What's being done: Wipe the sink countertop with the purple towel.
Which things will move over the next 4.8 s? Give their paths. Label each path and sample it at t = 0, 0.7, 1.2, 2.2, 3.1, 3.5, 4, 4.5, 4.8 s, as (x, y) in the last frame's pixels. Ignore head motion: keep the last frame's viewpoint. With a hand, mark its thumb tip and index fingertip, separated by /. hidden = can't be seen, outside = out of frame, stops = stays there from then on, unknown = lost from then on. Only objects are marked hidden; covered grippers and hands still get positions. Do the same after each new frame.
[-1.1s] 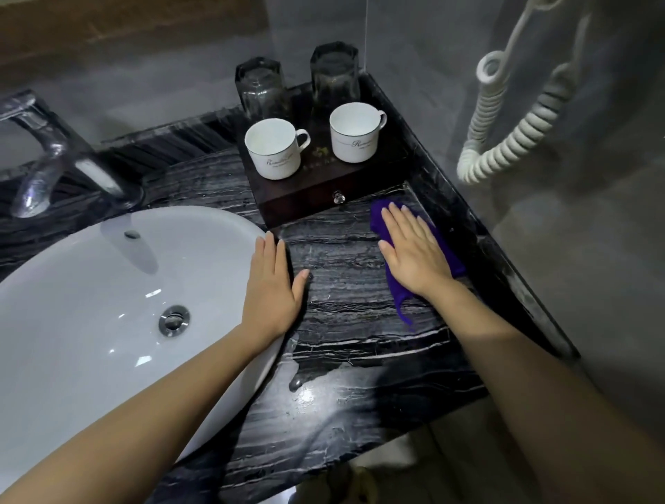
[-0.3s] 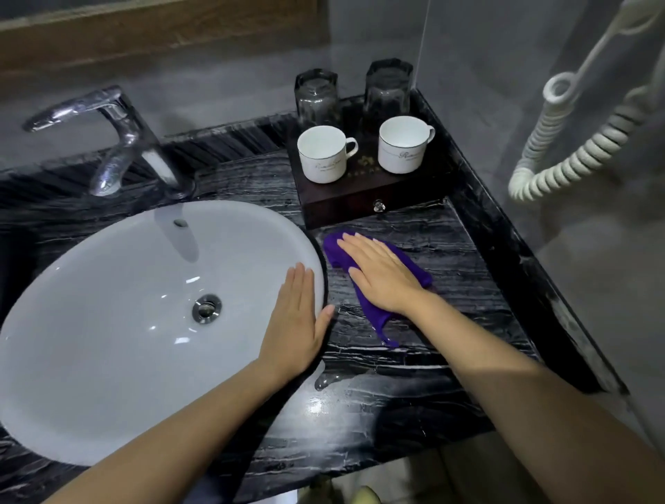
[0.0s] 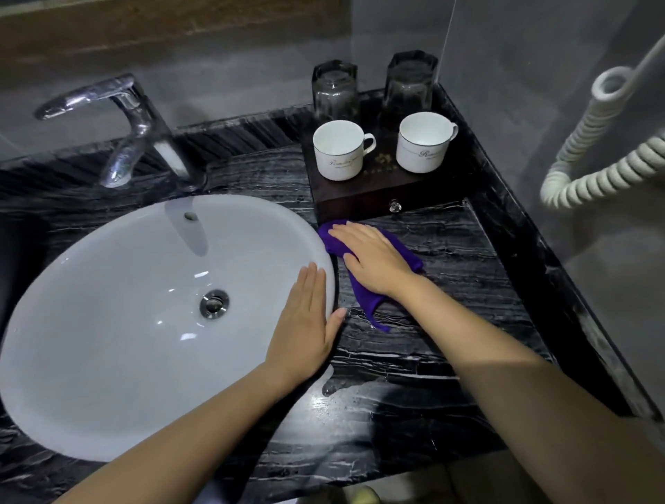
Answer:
purple towel: (369, 265) (404, 306) (422, 336) (401, 400) (341, 369) (340, 364) (337, 365) (334, 365) (375, 329)
left hand: (343, 308)/(319, 268) (339, 307)/(318, 268) (314, 382)/(299, 323) (310, 392)/(301, 324) (295, 401)/(290, 342) (300, 403)/(291, 343) (301, 404)/(291, 342) (298, 404)/(290, 343) (269, 422)/(269, 338)
right hand: (348, 252)/(332, 226) (389, 299)/(354, 282) (405, 325)/(369, 304) (368, 377)/(395, 331) (308, 373)/(346, 305) (309, 367)/(338, 301) (306, 367)/(338, 299) (320, 355)/(333, 313) (362, 316)/(384, 284)

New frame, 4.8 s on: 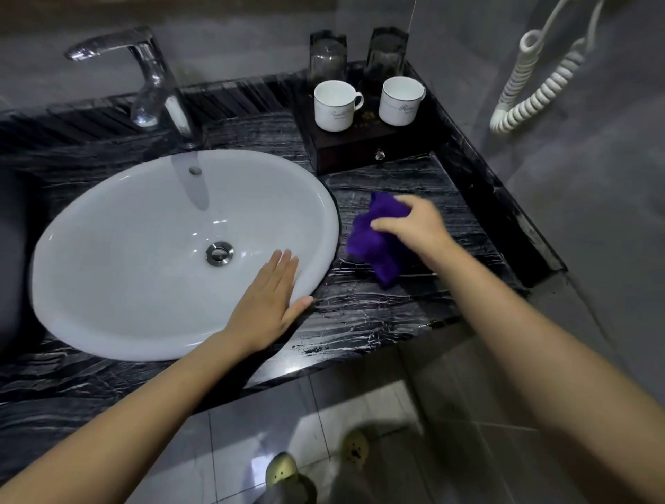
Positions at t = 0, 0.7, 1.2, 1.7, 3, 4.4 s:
purple towel: (379, 236) (366, 254) (343, 286) (309, 329) (295, 330) (287, 351)
left hand: (311, 299)/(293, 254) (291, 298)/(274, 268) (275, 304)/(260, 275) (259, 316)/(245, 274) (259, 321)/(241, 289) (218, 328)/(200, 295)
right hand: (371, 224)/(383, 202) (357, 251)/(363, 227) (321, 294)/(333, 261) (283, 347)/(293, 311) (279, 352)/(281, 318) (259, 372)/(279, 331)

